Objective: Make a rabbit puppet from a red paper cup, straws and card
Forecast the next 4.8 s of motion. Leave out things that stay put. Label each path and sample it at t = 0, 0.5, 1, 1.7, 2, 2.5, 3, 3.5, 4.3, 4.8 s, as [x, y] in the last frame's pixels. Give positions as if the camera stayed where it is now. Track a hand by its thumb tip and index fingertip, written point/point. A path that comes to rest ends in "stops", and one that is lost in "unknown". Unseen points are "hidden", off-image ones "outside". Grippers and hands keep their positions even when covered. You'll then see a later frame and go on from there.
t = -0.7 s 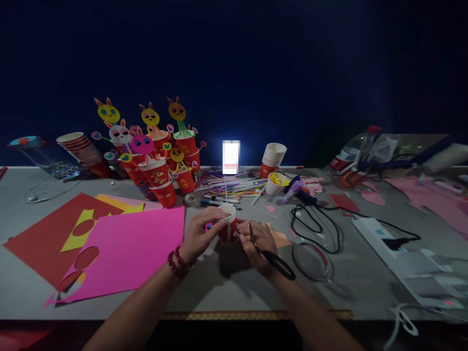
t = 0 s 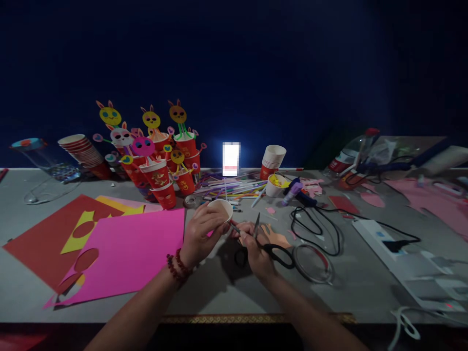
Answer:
red paper cup: [222, 214] [224, 215] [225, 209] [235, 207] [233, 204] [229, 208] [223, 212] [224, 217] [230, 221] [230, 227]
left hand: [225, 225]/[231, 223] [226, 224]/[230, 220] [229, 226]/[231, 225] [228, 223]/[229, 225] [229, 225]/[227, 227] [220, 220]/[215, 198] [228, 227]/[216, 203] [230, 233]/[214, 206] [229, 233]/[230, 206] [233, 232]/[231, 207]
right hand: [244, 231]/[237, 240] [242, 232]/[236, 235] [242, 228]/[238, 236] [240, 231]/[236, 237] [242, 229]/[238, 237] [240, 233]/[238, 241] [244, 229]/[241, 240] [249, 227]/[244, 234] [254, 226]/[250, 234] [248, 230]/[246, 239]

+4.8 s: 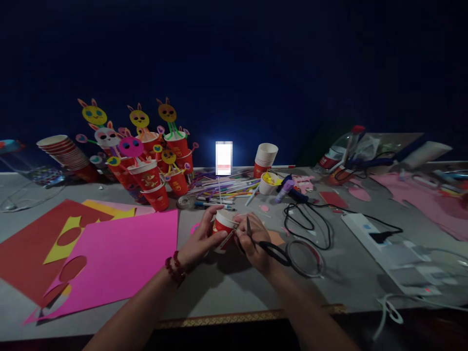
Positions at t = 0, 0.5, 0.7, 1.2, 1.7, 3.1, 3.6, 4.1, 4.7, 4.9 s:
red paper cup: [224, 227] [226, 223] [226, 229] [221, 238] [218, 242] [221, 234] [218, 229] [222, 225] stops
black-handled scissors: [256, 244] [257, 237] [257, 241] [255, 254] [253, 254] [264, 242] [263, 255] [261, 242] [262, 249] [260, 250]
left hand: [227, 232]/[224, 207] [230, 234]/[224, 217] [228, 232]/[225, 216] [227, 231]/[229, 209] [225, 232]/[228, 212] [215, 225]/[223, 209] unknown
right hand: [242, 230]/[240, 238] [243, 226]/[237, 232] [241, 227]/[238, 237] [233, 235]/[229, 238] [231, 238]/[227, 241] [246, 238]/[248, 248] [244, 245]/[243, 253] [245, 232]/[245, 245] [243, 238]/[242, 248] [242, 239]/[241, 248]

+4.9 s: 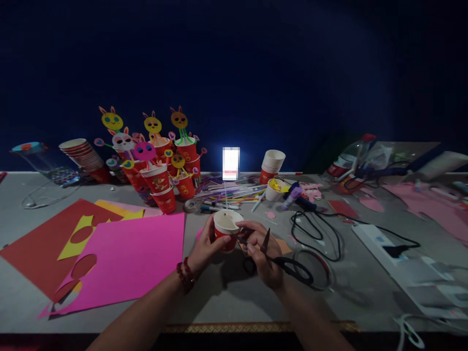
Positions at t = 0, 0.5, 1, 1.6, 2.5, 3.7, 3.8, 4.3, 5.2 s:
red paper cup: [227, 230] [228, 230] [228, 230] [228, 230] [233, 226] [221, 217] [222, 218] [218, 215] [217, 217]
black-handled scissors: [268, 257] [268, 255] [267, 255] [270, 256] [270, 253] [262, 249] [261, 254] [259, 239] [256, 243]
left hand: [229, 235]/[225, 215] [230, 235]/[225, 214] [231, 235]/[226, 215] [233, 236]/[227, 215] [228, 236]/[235, 235] [226, 230]/[232, 229] [226, 231]/[230, 228] [223, 229]/[228, 228] [223, 227]/[226, 228]
right hand: [250, 245]/[248, 254] [250, 244]/[249, 253] [250, 245]/[248, 253] [251, 244]/[250, 253] [252, 244]/[250, 253] [245, 236]/[242, 245] [243, 239]/[240, 245] [244, 229]/[240, 239] [240, 232]/[234, 239]

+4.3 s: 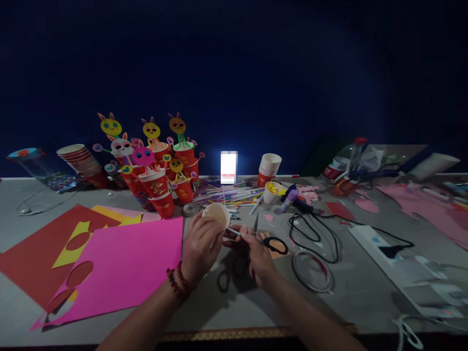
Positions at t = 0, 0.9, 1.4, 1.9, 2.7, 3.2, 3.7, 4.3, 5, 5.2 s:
red paper cup: [216, 218] [215, 220] [214, 220] [221, 224] [237, 218] [231, 216] [229, 214] [221, 221] [224, 229] [224, 229]
black-handled scissors: [257, 242] [254, 246] [252, 247] [256, 255] [259, 249] [256, 254] [258, 249] stops
left hand: [221, 233]/[226, 232] [221, 231]/[224, 231] [220, 231]/[224, 231] [224, 234]/[228, 234] [229, 237]/[232, 238] [230, 239]/[230, 237] [228, 234]/[231, 227] [224, 237]/[208, 201] [227, 235]/[213, 220] [226, 234]/[214, 217]

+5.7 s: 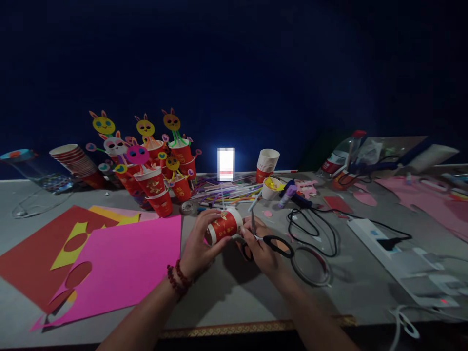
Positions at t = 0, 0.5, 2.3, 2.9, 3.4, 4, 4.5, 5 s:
red paper cup: [224, 226] [223, 227] [209, 230] [211, 232] [205, 227] [209, 229] [212, 235] [213, 244]
black-handled scissors: [260, 240] [259, 246] [250, 245] [250, 263] [250, 247] [248, 246] [246, 260] [253, 281]
left hand: [227, 236]/[222, 217] [223, 234]/[221, 218] [214, 227]/[202, 214] [219, 223]/[212, 214] [210, 223]/[204, 210] [215, 224]/[207, 212] [221, 226]/[216, 218] [226, 229]/[223, 230]
right hand: [244, 228]/[242, 237] [241, 232]/[237, 237] [235, 235]/[229, 242] [227, 249]/[229, 256] [235, 238]/[235, 261] [233, 237]/[233, 260] [227, 249]/[232, 264] [223, 262]/[228, 268]

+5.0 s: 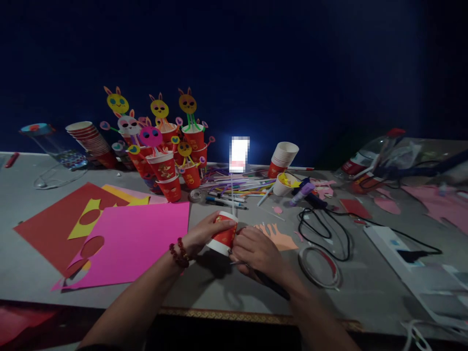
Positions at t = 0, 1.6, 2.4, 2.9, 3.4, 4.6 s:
red paper cup: [222, 234] [221, 219] [235, 228] [234, 220] [237, 227] [236, 229]
black-handled scissors: [261, 276] [259, 239] [270, 241] [268, 240] [270, 240] [269, 234]
left hand: [236, 221]/[232, 222] [232, 229]/[220, 203] [237, 234]/[235, 205] [240, 232]/[229, 207] [242, 236]/[237, 208] [244, 235]/[239, 210]
right hand: [232, 254]/[235, 260] [245, 229]/[238, 233] [256, 227]/[250, 241] [253, 225]/[243, 239] [256, 226]/[250, 241] [257, 221]/[246, 234]

